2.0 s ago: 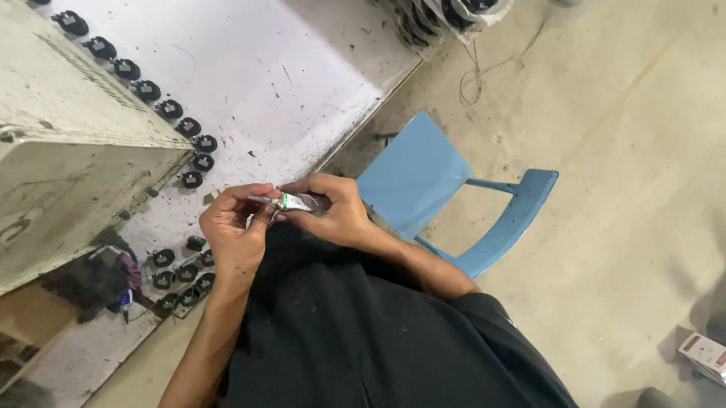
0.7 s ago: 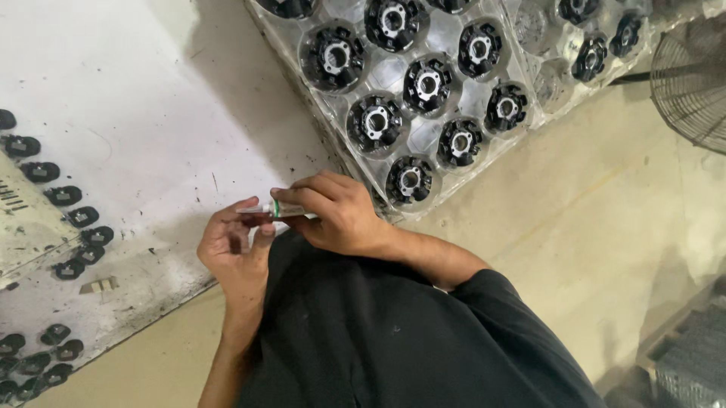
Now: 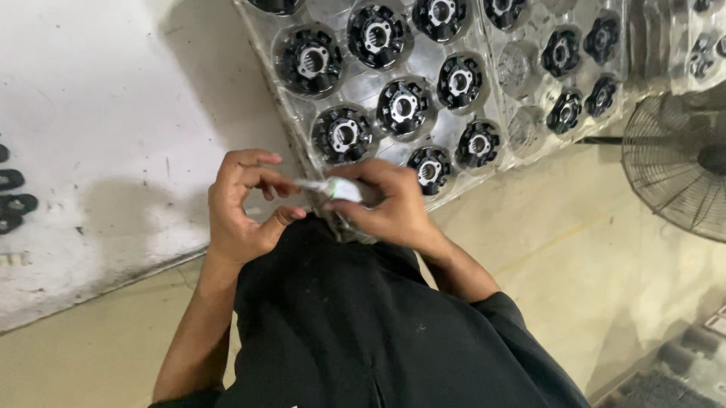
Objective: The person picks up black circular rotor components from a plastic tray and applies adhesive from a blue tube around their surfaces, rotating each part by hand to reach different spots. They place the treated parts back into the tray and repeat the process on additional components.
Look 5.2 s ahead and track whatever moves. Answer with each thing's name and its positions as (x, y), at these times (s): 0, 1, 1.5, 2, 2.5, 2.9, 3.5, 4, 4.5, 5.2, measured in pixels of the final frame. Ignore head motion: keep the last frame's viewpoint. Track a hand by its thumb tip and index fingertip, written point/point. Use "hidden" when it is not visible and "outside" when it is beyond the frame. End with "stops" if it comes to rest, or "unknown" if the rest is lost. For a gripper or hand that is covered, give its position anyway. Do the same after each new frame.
blue and white adhesive tube: (343, 190) (490, 115) (492, 123) (500, 103) (487, 117) (516, 151) (518, 158) (516, 156) (511, 155) (505, 145)
black circular rotor: hidden hidden hidden outside (376, 103) (486, 143) (481, 147) (475, 141) (459, 142) (422, 136)
left hand: (302, 203)/(269, 159) (262, 169)/(258, 173) unknown
right hand: (335, 203)/(339, 171) (478, 119)/(486, 104) (490, 131)/(489, 98) (496, 117)/(507, 83) (494, 128)/(515, 110) (522, 152)/(558, 155) (538, 151)/(553, 164) (536, 152)/(550, 167) (532, 149)/(546, 163) (524, 142)/(543, 155)

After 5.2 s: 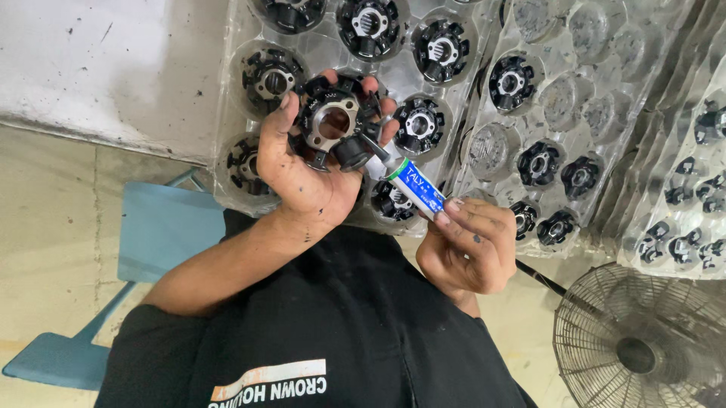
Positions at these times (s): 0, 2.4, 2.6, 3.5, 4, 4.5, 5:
blue and white adhesive tube: (419, 189) (443, 180) (432, 182) (444, 205) (444, 202) (447, 201) (451, 196)
black circular rotor: hidden hidden outside (432, 109) (430, 111) (426, 105) (399, 105)
right hand: (440, 199)/(447, 218) (439, 198)/(466, 205) (430, 202)/(461, 209) (449, 212)/(474, 253) (460, 216)/(475, 249) (467, 213)/(478, 248) (459, 201)/(481, 243)

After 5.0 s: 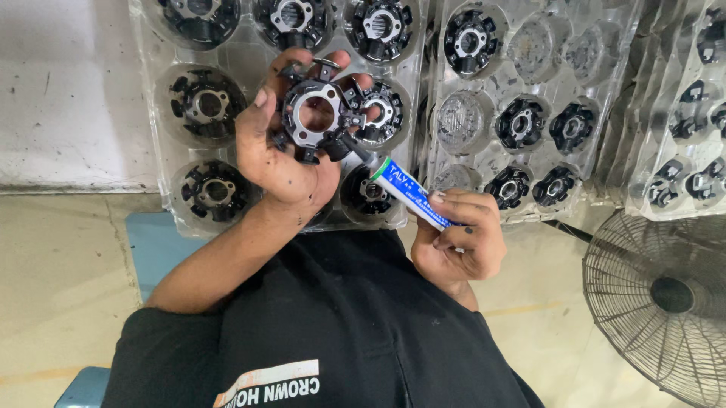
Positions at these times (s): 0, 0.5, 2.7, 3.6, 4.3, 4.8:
blue and white adhesive tube: (406, 192) (411, 191) (448, 174) (405, 197) (400, 216) (405, 216)
black circular rotor: hidden hidden hidden (295, 106) (305, 180) (311, 172)
left hand: (257, 96)/(307, 68) (273, 96)/(324, 76) outside (217, 63)/(293, 12) (294, 209)/(335, 136) (290, 194)/(340, 130)
right hand: (416, 195)/(445, 237) (428, 195)/(445, 236) (447, 190)/(468, 209) (408, 207)/(443, 247) (421, 221)/(444, 267) (427, 226)/(448, 267)

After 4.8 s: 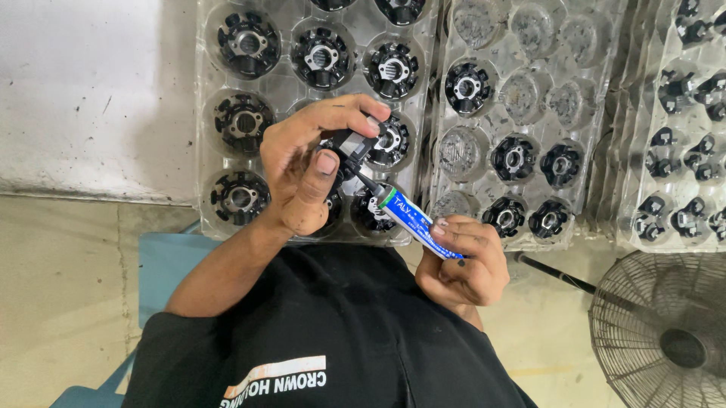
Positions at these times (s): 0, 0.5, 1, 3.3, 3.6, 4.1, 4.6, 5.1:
blue and white adhesive tube: (413, 220) (418, 216) (423, 215) (430, 204) (378, 192) (162, 195) (63, 183) (90, 204)
black circular rotor: (344, 153) (336, 145) (346, 149) hidden hidden outside outside hidden
left hand: (330, 161)/(367, 127) (292, 128)/(337, 110) (304, 117)/(348, 108) unknown
right hand: (432, 230)/(450, 266) (434, 226)/(451, 262) (438, 236)/(452, 261) (432, 215)/(453, 244) (386, 205)/(411, 229) (174, 206)/(201, 228) (72, 193)/(99, 209) (101, 215)/(124, 225)

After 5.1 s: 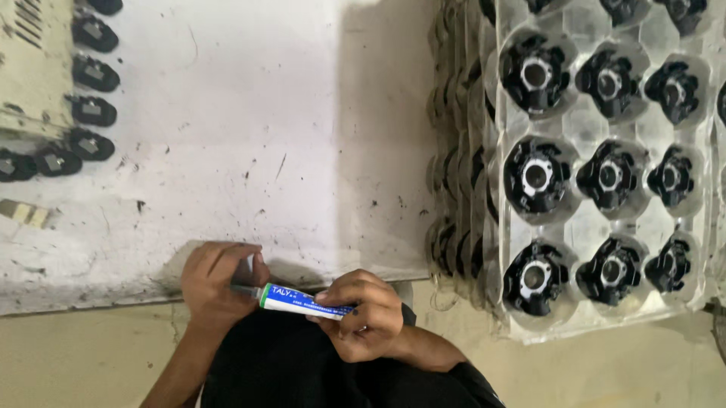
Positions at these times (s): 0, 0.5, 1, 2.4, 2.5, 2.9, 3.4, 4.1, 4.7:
blue and white adhesive tube: (297, 301) (641, 376) (664, 321) (667, 330) (672, 336) (666, 372) (474, 352) (432, 312) (399, 304)
left hand: (256, 256)/(253, 251) (255, 248)/(255, 249) (259, 244)/(257, 244) (258, 245)/(258, 243) (258, 249)/(258, 246) (275, 249)/(268, 226) (320, 246)/(333, 212) (218, 233)/(198, 208) (227, 237)/(223, 227)
right hand: (312, 315)/(353, 327) (627, 393)/outside (680, 336)/(677, 329) (680, 344)/(681, 325) (686, 349)/(691, 328) (645, 387)/(660, 403) (479, 373)/(497, 391) (437, 330)/(459, 345) (406, 322)/(430, 333)

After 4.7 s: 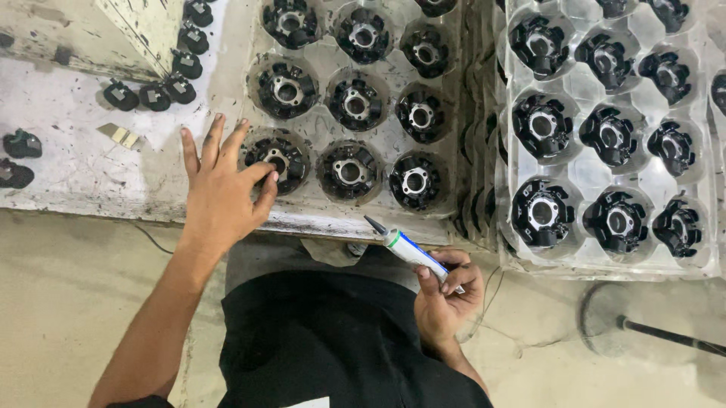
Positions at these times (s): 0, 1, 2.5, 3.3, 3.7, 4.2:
blue and white adhesive tube: (417, 256) (395, 252) (402, 287) (380, 249) (399, 265) (405, 277)
black circular rotor: (276, 165) (275, 165) (291, 247) (268, 178) (304, 196) (334, 211)
left hand: (273, 179)/(270, 172) (274, 178)/(270, 169) (293, 244)/(294, 234) (229, 176)/(252, 142) (276, 198)/(299, 169) (333, 224)/(346, 195)
right hand: (423, 272)/(446, 286) (403, 266)/(424, 280) (410, 300)/(430, 313) (390, 265)/(410, 271) (404, 278)/(434, 300) (409, 283)/(434, 319)

